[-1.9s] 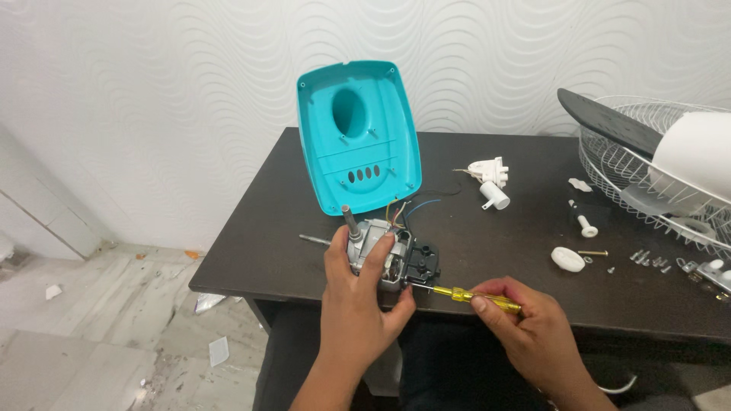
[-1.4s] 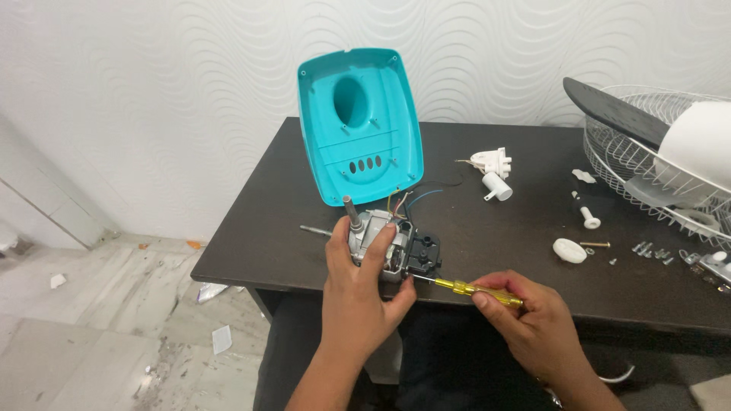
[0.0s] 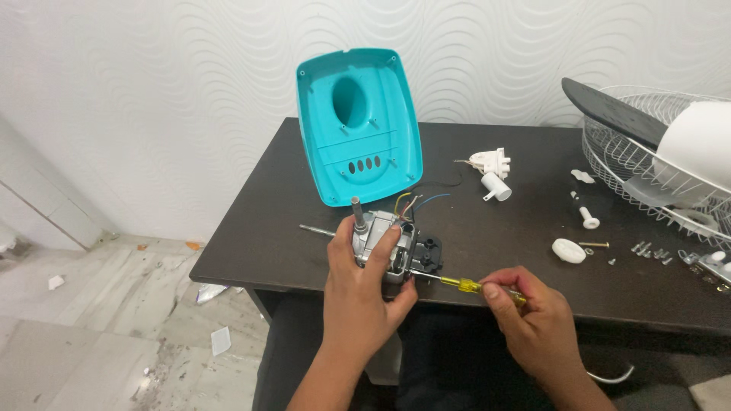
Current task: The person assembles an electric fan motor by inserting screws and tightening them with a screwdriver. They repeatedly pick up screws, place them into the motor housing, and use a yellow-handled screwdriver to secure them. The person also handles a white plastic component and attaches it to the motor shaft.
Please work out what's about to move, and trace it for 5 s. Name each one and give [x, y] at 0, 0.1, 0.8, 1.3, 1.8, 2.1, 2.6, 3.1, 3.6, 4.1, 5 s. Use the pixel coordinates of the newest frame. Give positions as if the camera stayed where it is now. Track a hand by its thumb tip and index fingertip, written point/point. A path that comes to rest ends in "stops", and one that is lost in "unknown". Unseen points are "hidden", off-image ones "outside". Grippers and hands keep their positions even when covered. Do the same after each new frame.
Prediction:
yellow-handled screwdriver: [469, 287] [472, 286] [468, 283] [466, 288] [467, 283] [466, 281] [467, 283] [468, 281] [465, 277] [464, 272] [466, 281]
right hand: [490, 286]/[486, 293] [491, 286]/[487, 291] [482, 297]/[490, 278] [485, 292]/[477, 281] [485, 281]/[473, 278] [482, 296]/[493, 282] [481, 300]/[487, 287] [476, 299]/[487, 277] [478, 278]/[474, 274] [489, 285]/[484, 271] [489, 278]/[488, 303]

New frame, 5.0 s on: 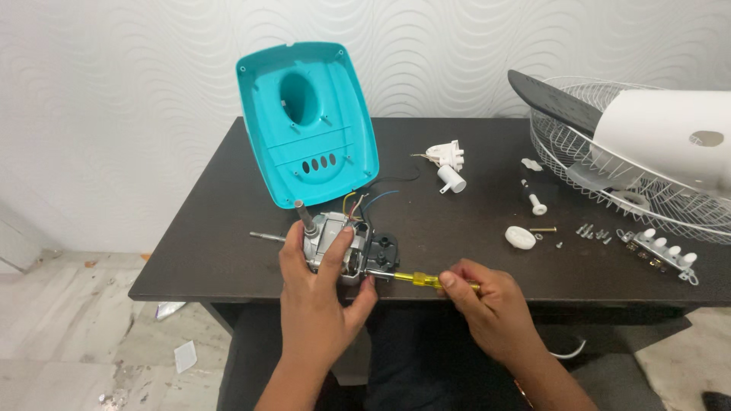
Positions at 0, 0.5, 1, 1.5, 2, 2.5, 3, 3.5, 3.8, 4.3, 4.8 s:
yellow-handled screwdriver: [423, 280] [422, 280] [423, 282] [422, 280] [423, 288] [444, 254] [425, 244] stops
right hand: [446, 275]/[447, 299] [438, 295]/[447, 282] [442, 275]/[428, 283] [435, 291]/[438, 276] [440, 295]/[438, 297] [452, 260]/[449, 257] [427, 253]/[436, 235] [368, 290]/[369, 266] [370, 289]/[371, 267] [368, 287]/[370, 268] [363, 289]/[366, 267]

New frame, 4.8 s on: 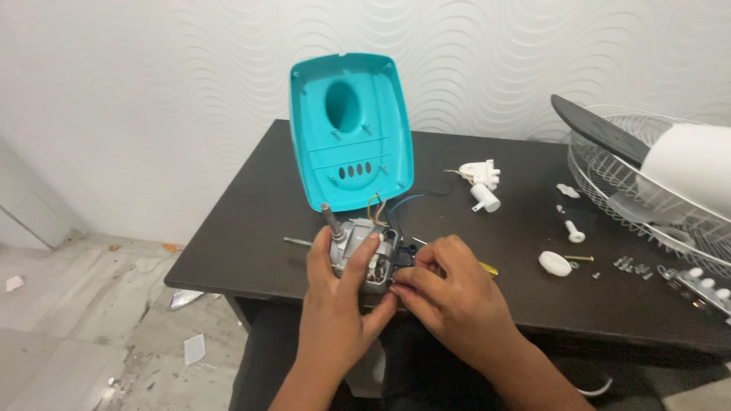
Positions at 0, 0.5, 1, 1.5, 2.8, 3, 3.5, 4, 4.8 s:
small silver screw: [391, 280] [398, 279] [578, 282] [647, 291] hidden hidden hidden hidden hidden
small silver screw: hidden hidden hidden hidden [597, 270] [545, 284] [435, 292] [426, 286] [385, 275]
right hand: [396, 294]/[401, 272] [398, 293]/[407, 273] [583, 290]/[587, 284] [653, 304]/[660, 295] [598, 276]/[604, 279] [554, 289]/[551, 291] [439, 298]/[434, 284] [428, 295]/[433, 281] [393, 285]/[394, 270]

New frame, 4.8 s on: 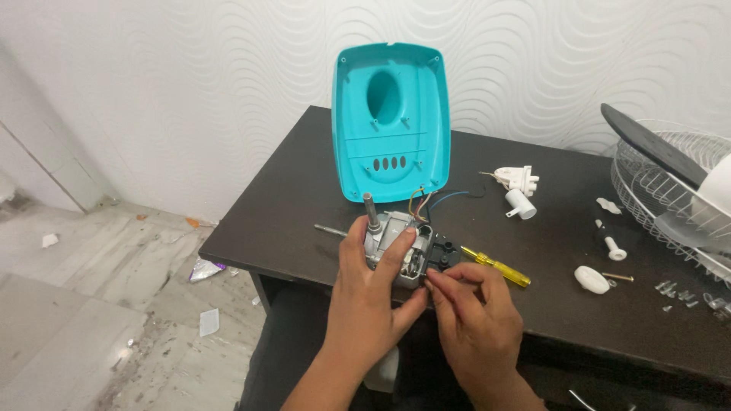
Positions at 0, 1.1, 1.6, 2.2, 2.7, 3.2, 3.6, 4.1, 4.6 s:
yellow-handled screwdriver: [491, 264] [491, 264] [512, 293] [479, 308] [476, 302] [483, 295] [480, 306] stops
left hand: [424, 294]/[411, 229] [422, 289]/[411, 231] [422, 287]/[412, 230] [423, 288]/[411, 230] [424, 287]/[412, 229] [421, 289]/[420, 234] [442, 303]/[420, 239] stops
right hand: [432, 286]/[435, 271] [477, 277]/[481, 254] [511, 292]/[516, 287] [478, 320]/[487, 304] [486, 307]/[484, 302] [489, 308]/[494, 299] [486, 304]/[495, 299] [500, 298]/[495, 311] [486, 309]/[493, 309]

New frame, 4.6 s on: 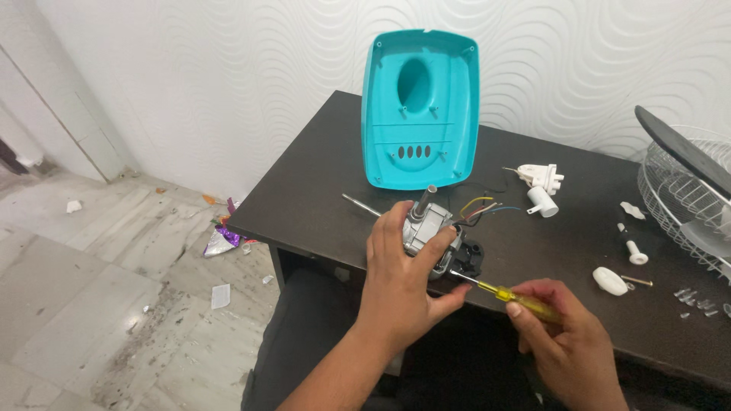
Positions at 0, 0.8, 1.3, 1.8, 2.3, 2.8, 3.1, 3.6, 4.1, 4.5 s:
yellow-handled screwdriver: [507, 297] [505, 300] [503, 301] [498, 299] [499, 300] [567, 290] [520, 279] [523, 263] stops
left hand: [467, 292]/[452, 231] [467, 290]/[452, 231] [467, 292]/[452, 231] [468, 291]/[450, 228] [470, 294]/[449, 226] [467, 292]/[450, 226] [467, 293]/[450, 226] [457, 287]/[452, 226] [456, 289]/[451, 227] [451, 288]/[450, 226]
right hand: [508, 303]/[515, 303] [511, 307]/[510, 310] [503, 311]/[515, 299] [510, 289]/[500, 308] [505, 300]/[501, 304] [585, 293]/[583, 293] [522, 285]/[535, 281] [451, 283]/[462, 262] [451, 284]/[460, 270] [453, 282]/[462, 268]

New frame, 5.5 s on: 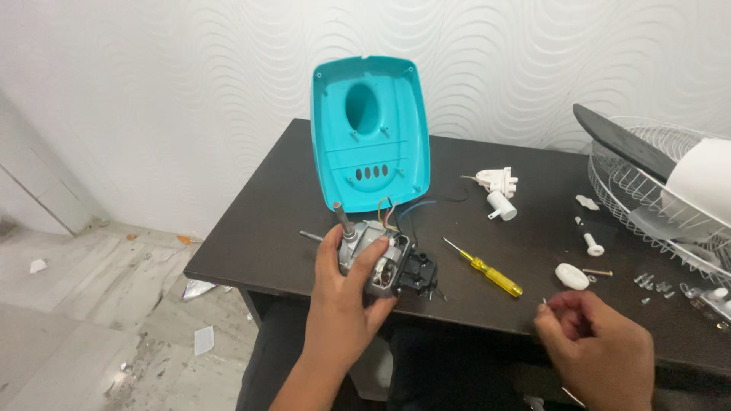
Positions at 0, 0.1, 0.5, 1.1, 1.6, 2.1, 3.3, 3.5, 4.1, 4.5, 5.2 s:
metal fan motor with black bracket: [380, 258] [380, 258] [381, 260] [389, 259] [390, 262] [384, 268] [336, 225] [328, 225] [323, 225] [337, 224] [340, 231]
left hand: [394, 298]/[381, 239] [395, 298]/[381, 240] [415, 303]/[379, 240] [432, 298]/[389, 241] [424, 307]/[395, 245] [426, 306]/[378, 241] [337, 216]/[333, 202] [332, 221]/[327, 208] [328, 224]/[319, 204] [347, 229]/[331, 208] [366, 246]/[330, 219]
right hand: [544, 309]/[557, 311] [556, 313]/[568, 312] [546, 314]/[557, 315] [541, 313]/[553, 310] [544, 314]/[556, 312] [544, 312]/[555, 310] [542, 301]/[554, 303] [542, 304]/[553, 302] [579, 247]/[600, 232] [560, 250]/[574, 207] [601, 261]/[577, 225]

